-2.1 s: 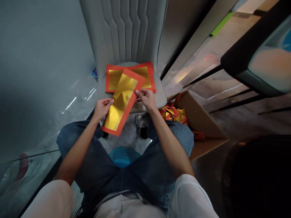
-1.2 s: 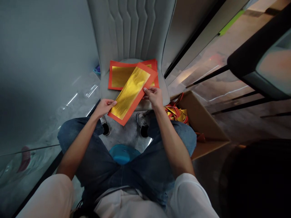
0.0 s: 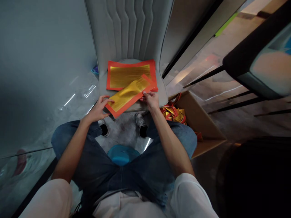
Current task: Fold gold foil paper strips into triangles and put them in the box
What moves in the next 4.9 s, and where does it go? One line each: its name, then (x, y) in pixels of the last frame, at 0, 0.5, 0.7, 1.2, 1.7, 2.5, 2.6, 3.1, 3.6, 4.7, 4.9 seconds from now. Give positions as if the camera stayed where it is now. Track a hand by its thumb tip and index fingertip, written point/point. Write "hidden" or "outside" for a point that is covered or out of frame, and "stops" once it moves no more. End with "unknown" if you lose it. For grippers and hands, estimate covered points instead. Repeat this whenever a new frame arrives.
left hand: (112, 112)/(113, 101) (112, 107)/(117, 106) (114, 108)/(118, 107) (117, 110)/(118, 107) (112, 105)/(111, 101) (122, 117)/(120, 106) (122, 118)/(120, 107) (119, 118)/(118, 105) (117, 119)/(118, 107) (116, 119)/(119, 107) (115, 118)/(118, 105)
right hand: (142, 90)/(145, 93) (143, 92)/(147, 90) (127, 109)/(126, 102) (120, 105)/(119, 107) (119, 97)/(121, 100) (121, 95)/(123, 98) stops

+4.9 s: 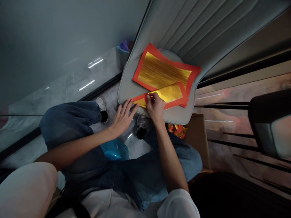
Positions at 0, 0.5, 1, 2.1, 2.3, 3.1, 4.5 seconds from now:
left hand: (128, 116)/(138, 104) (128, 116)/(138, 103) (130, 114)/(137, 104) (139, 99)/(137, 93) (138, 99)/(136, 90) (154, 64)/(153, 63) (135, 108)/(138, 103)
right hand: (148, 96)/(147, 96) (147, 95)/(147, 96) (137, 92)/(139, 89) (171, 106)/(175, 104) (182, 106)/(185, 103) (168, 105)/(171, 98) (146, 107)/(145, 109)

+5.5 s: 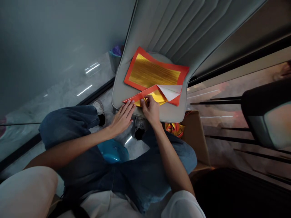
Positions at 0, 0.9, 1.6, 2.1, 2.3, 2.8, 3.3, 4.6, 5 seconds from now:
left hand: (132, 118)/(136, 105) (128, 117)/(134, 103) (128, 117)/(134, 103) (127, 115)/(138, 102) (127, 115)/(138, 102) (126, 115)/(132, 106) (126, 115)/(137, 102) (127, 114)/(138, 103) (130, 113)/(138, 103)
right hand: (142, 99)/(143, 99) (142, 99)/(143, 98) (142, 98)/(143, 97) (142, 98)/(142, 97) (141, 98)/(142, 97) (123, 88)/(123, 86) (158, 92)/(151, 93) (145, 109)/(153, 107) (146, 110)/(154, 107)

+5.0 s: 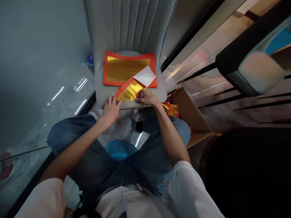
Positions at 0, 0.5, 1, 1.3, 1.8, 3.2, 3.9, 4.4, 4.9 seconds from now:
gold foil paper sheet with orange border: (134, 87) (136, 85) (136, 88) (135, 92) (136, 95) (131, 97) (127, 99) (124, 100) (129, 95)
left hand: (118, 110)/(122, 98) (123, 96)/(119, 92) (124, 96)/(118, 89) (124, 97)/(119, 90) (124, 96)/(121, 91) (131, 86)/(131, 89) (128, 91)/(127, 92) (126, 91)/(125, 92) (108, 107)/(110, 91)
right hand: (131, 101)/(137, 97) (134, 101)/(136, 98) (151, 66)/(149, 72) (144, 82)/(146, 81) (145, 91)/(146, 86) (133, 94)/(136, 87) (135, 94)/(137, 95) (136, 95)/(135, 95) (143, 88)/(145, 90)

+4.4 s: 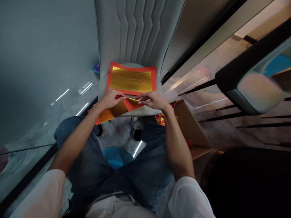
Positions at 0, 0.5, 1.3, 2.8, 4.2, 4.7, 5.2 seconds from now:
gold foil paper sheet with orange border: (124, 107) (129, 103) (125, 99) (124, 105) (120, 104) stops
left hand: (126, 98)/(125, 99) (108, 112)/(112, 97) (109, 105)/(109, 105) (119, 100)/(123, 98) (123, 114)/(124, 114) (121, 109)/(121, 110) (118, 96)/(119, 95)
right hand: (135, 104)/(135, 103) (142, 97)/(145, 99) (140, 103)/(136, 104) (123, 101)/(122, 99) (129, 114)/(128, 114) (133, 109)/(131, 109) (123, 102)/(123, 102)

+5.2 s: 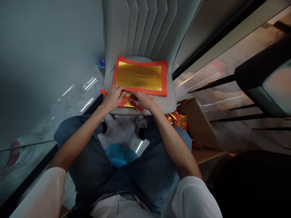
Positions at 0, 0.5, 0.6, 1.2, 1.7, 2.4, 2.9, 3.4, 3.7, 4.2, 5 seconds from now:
gold foil paper sheet with orange border: (127, 102) (127, 101) (127, 101) (127, 99) (127, 99) (128, 98) (131, 98) (136, 90) (136, 92) (131, 96) (129, 86)
left hand: (124, 94)/(126, 93) (124, 95)/(124, 94) (124, 95)/(124, 94) (125, 94)/(127, 95) (127, 94)/(128, 94) (129, 94)/(129, 93) (126, 93)/(127, 94) (124, 89)/(127, 90) (124, 91)/(127, 92) (123, 96)/(128, 98) (123, 88)/(122, 87)
right hand: (130, 100)/(130, 101) (130, 98)/(130, 98) (129, 98)/(129, 97) (130, 95)/(129, 96) (129, 93)/(130, 94) (131, 91)/(132, 93) (136, 99)/(141, 100) (147, 94)/(146, 95) (145, 95)/(145, 98) (139, 101)/(137, 95) (141, 91)/(136, 92)

